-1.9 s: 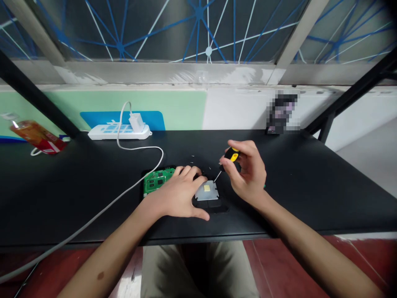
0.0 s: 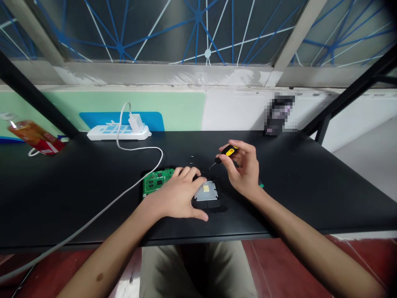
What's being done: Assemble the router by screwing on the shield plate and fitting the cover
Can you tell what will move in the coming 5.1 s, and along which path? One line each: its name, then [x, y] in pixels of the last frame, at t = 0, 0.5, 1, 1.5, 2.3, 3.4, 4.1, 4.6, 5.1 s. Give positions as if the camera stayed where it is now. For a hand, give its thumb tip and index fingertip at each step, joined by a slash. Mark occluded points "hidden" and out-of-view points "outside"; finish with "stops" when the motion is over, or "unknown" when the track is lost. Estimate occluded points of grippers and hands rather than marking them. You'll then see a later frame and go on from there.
black and yellow screwdriver: [225, 155] [231, 152] [241, 160] [239, 163] stops
left hand: [208, 220]/[207, 184] [208, 220]/[207, 184] [212, 220]/[207, 184] [211, 216]/[207, 184] [209, 215]/[206, 182] [216, 214]/[216, 200] [218, 211]/[214, 202] [215, 205]/[211, 197] [216, 207]/[214, 201]
right hand: [220, 158]/[229, 143] [231, 153]/[244, 137] [245, 153]/[254, 138] [244, 154]/[247, 143] [248, 154]/[250, 146] [246, 155]/[249, 145] [247, 155]/[250, 146] stops

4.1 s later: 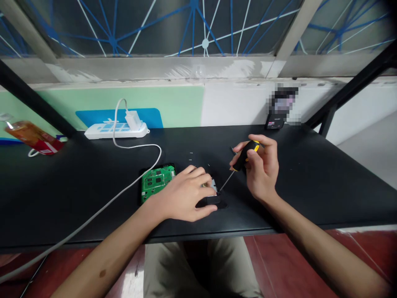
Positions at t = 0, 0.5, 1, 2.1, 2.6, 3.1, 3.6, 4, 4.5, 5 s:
black and yellow screwdriver: [241, 160] [241, 159] [240, 160] [239, 160] [238, 160] [238, 159] [238, 160] [234, 164] [220, 167] [227, 166]
left hand: [217, 208]/[213, 198] [215, 202]/[211, 194] [216, 204]/[214, 197] [215, 201]/[214, 197] [215, 201]/[214, 197] [215, 200]/[215, 196] [215, 200]/[215, 196] [214, 204]/[211, 194] [213, 212]/[211, 178] [208, 219]/[209, 175]
right hand: [248, 150]/[250, 140] [248, 150]/[252, 139] [247, 150]/[252, 139] [246, 151]/[249, 139] [244, 149]/[247, 139] [244, 150]/[248, 138] [244, 151]/[248, 139] [239, 160]/[244, 141] [215, 174]/[216, 152] [220, 171]/[229, 150]

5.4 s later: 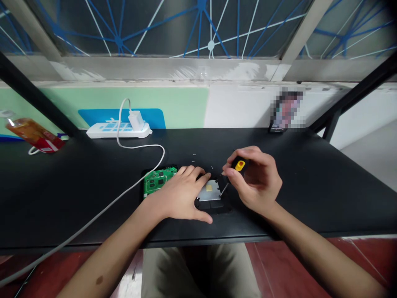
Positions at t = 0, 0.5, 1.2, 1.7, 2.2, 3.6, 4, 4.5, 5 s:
black and yellow screwdriver: [236, 169] [237, 171] [240, 174] [244, 177] [239, 171] [242, 176] [237, 171] stops
right hand: [226, 172]/[241, 153] [245, 173]/[243, 152] [252, 175]/[247, 158] [226, 181]/[245, 163] [226, 176]/[243, 158] [232, 180]/[243, 165] [241, 174]/[242, 152] [237, 175]/[242, 153] [243, 176]/[243, 154]

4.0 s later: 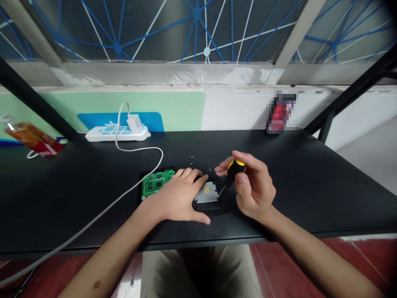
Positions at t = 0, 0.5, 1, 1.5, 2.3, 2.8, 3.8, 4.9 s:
right hand: [236, 175]/[236, 155] [233, 176]/[236, 155] [238, 178]/[237, 156] [237, 181]/[236, 159] [230, 179]/[237, 161] [239, 182]/[237, 161] [222, 178]/[232, 164] [223, 178]/[233, 163]

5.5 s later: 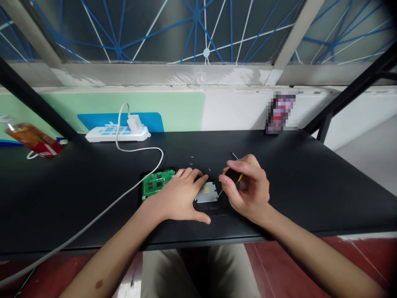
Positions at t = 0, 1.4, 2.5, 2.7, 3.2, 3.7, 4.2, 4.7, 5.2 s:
black and yellow screwdriver: [231, 177] [216, 150] [222, 161] stops
left hand: [212, 223]/[208, 182] [185, 176]/[192, 166] [185, 183]/[192, 172] [184, 183]/[192, 172] [185, 184]/[192, 173] [188, 188]/[191, 194] [190, 194]/[192, 201] [192, 193]/[194, 199] [193, 195]/[194, 200]
right hand: [221, 177]/[230, 163] [214, 155]/[223, 138] [224, 154]/[231, 146] stops

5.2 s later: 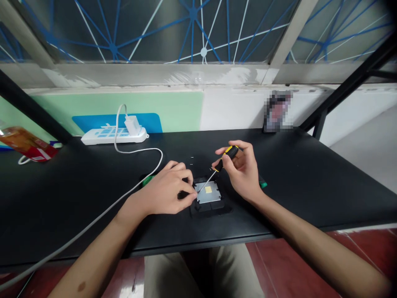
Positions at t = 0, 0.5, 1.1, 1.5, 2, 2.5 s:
right hand: [223, 156]/[230, 146] [224, 158]/[232, 147] [222, 166]/[232, 151] stops

